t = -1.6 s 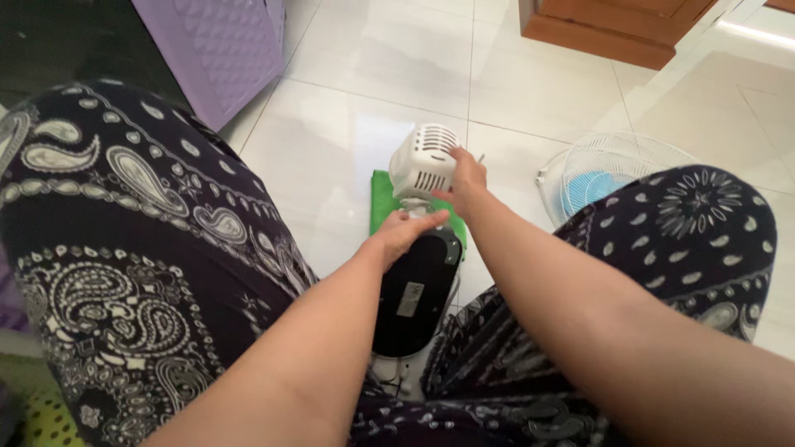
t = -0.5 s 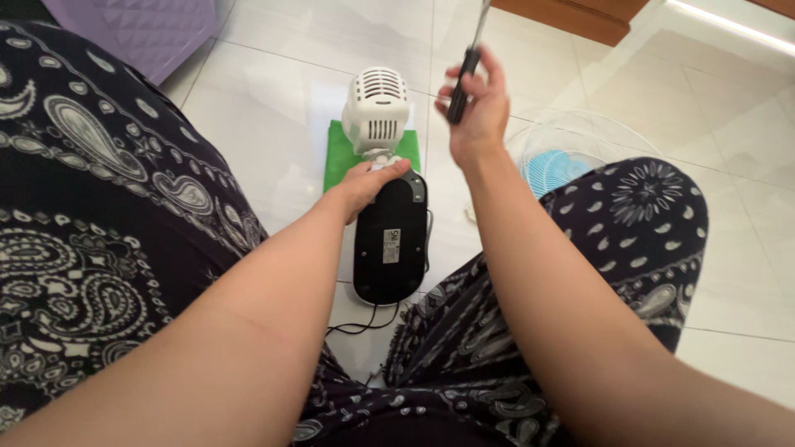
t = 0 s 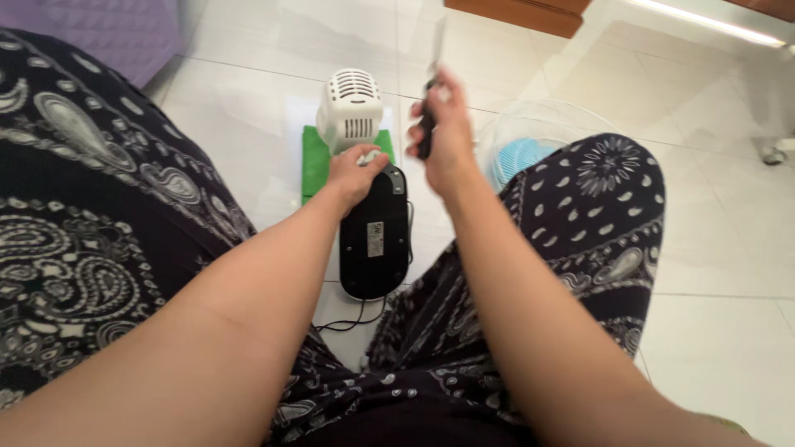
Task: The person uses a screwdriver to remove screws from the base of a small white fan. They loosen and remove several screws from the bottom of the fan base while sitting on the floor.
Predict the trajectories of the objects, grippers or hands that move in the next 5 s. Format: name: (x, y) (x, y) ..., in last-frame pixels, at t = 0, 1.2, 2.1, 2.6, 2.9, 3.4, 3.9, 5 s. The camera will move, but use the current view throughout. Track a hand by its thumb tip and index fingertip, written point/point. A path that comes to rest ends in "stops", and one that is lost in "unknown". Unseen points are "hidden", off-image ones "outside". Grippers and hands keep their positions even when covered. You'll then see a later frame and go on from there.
small white fan with black base: (368, 184) (384, 184) (392, 199) (379, 201) (388, 191) (382, 180) (373, 193) (392, 204)
black-handled screwdriver: (432, 89) (419, 170) (437, 193) (418, 194) (425, 179) (418, 172) (401, 178) (434, 129)
left hand: (387, 157)/(377, 150) (377, 226)/(364, 211) (380, 169)/(376, 190) (394, 177)/(395, 186) (397, 167)/(396, 176) (389, 161)/(391, 173) (378, 170)/(386, 180) (402, 179)/(390, 192)
right hand: (433, 94)/(436, 69) (398, 176)/(415, 165) (420, 162)/(431, 178) (404, 175)/(406, 183) (408, 166)/(411, 176) (398, 168)/(403, 173) (377, 172)/(390, 178) (399, 96)/(414, 119)

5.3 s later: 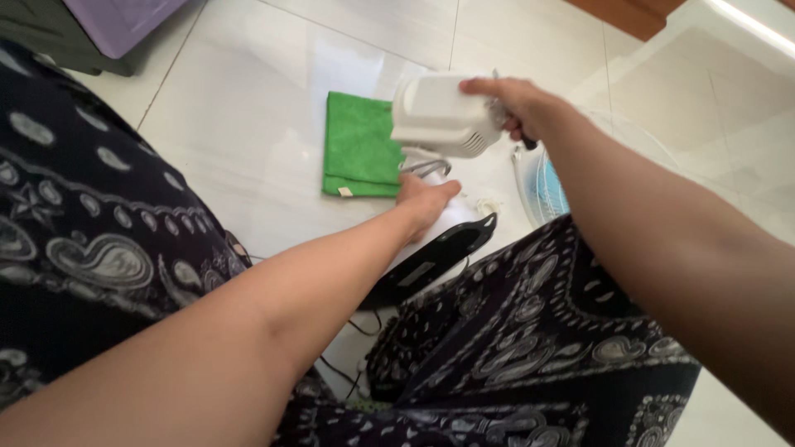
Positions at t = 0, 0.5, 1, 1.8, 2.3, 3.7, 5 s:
small white fan with black base: (435, 201) (440, 184) (409, 180) (382, 176) (390, 191) (387, 198) (382, 191)
black-handled screwdriver: (513, 114) (508, 74) (454, 67) (446, 130) (444, 207) (443, 254) (440, 240)
left hand: (459, 185)/(409, 180) (460, 160)/(416, 161) (417, 152)/(397, 164) (388, 154)/(397, 170) (396, 156)/(388, 176) (427, 180)/(415, 177) (418, 175)/(410, 181)
right hand: (462, 86)/(482, 113) (452, 59)/(494, 65) (400, 69)/(444, 66) (439, 102)/(432, 105) (437, 181)/(429, 184) (430, 254)/(430, 258) (446, 236)/(429, 245)

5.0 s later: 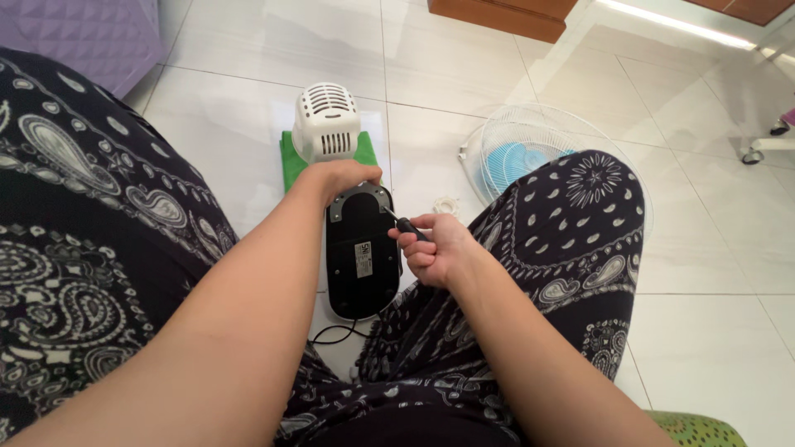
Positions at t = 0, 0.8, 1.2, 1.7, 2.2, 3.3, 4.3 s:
right hand: (409, 220)/(397, 230) (405, 231)/(393, 221) (406, 233)/(394, 222) (399, 238)/(407, 229) (403, 230)/(398, 229) (407, 218)/(401, 236) (401, 233)/(406, 233)

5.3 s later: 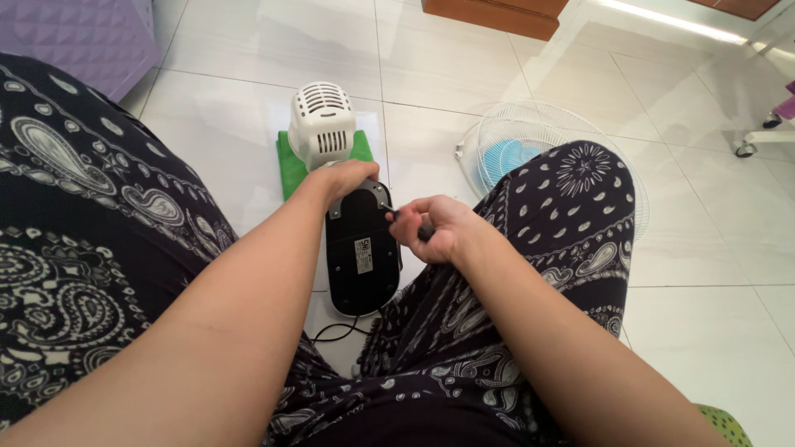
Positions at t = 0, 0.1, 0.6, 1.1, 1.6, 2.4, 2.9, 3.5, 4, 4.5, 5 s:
right hand: (401, 208)/(392, 216) (400, 208)/(394, 215) (401, 216)/(387, 229) (398, 231)/(394, 232) (396, 226)/(393, 226) (397, 235)/(395, 225) (402, 214)/(401, 215) (404, 217)/(389, 224) (402, 221)/(395, 224) (402, 234)/(404, 233) (401, 219)/(395, 219)

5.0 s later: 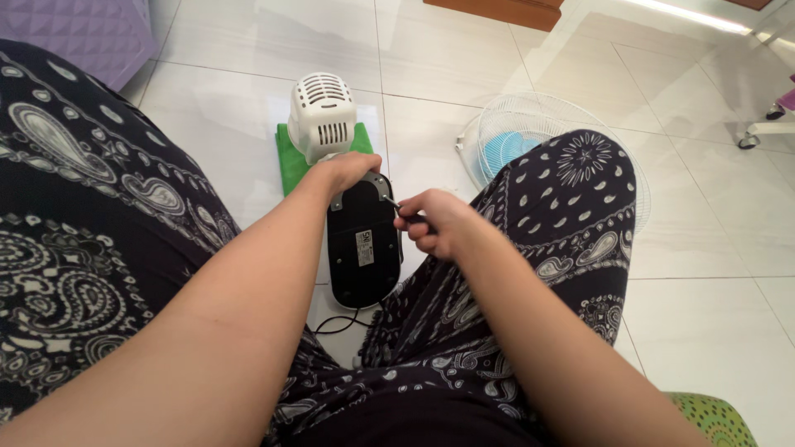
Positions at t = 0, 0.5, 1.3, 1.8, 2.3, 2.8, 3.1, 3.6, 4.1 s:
right hand: (403, 211)/(398, 211) (416, 198)/(405, 206) (406, 203)/(392, 211) (407, 197)/(392, 207) (394, 222)/(390, 224) (410, 207)/(397, 213) (399, 221)/(392, 220) (405, 213)/(395, 216) (421, 200)/(400, 210)

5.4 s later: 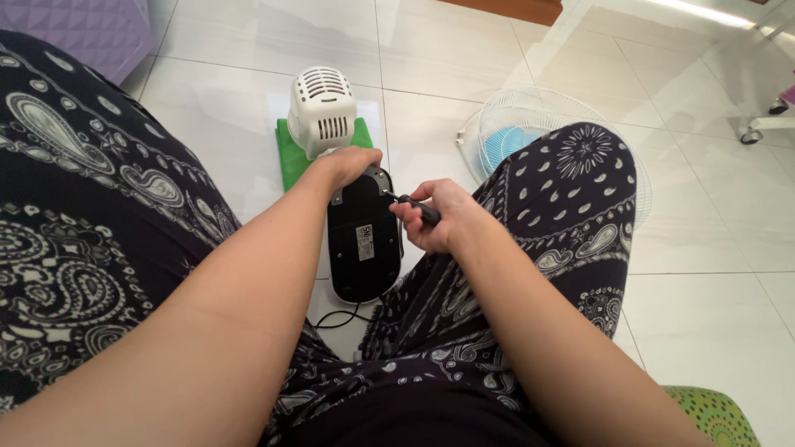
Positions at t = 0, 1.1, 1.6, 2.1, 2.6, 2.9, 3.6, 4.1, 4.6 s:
black-handled screwdriver: (411, 204) (405, 207) (406, 204) (410, 204) (407, 210) (406, 212) (403, 214) stops
right hand: (414, 196)/(400, 206) (408, 205)/(399, 203) (405, 205)/(407, 204) (409, 196)/(409, 204) (414, 201)/(403, 214) (401, 199)/(402, 208) (406, 205)/(395, 211) (401, 203)/(392, 212) (386, 207)/(391, 215)

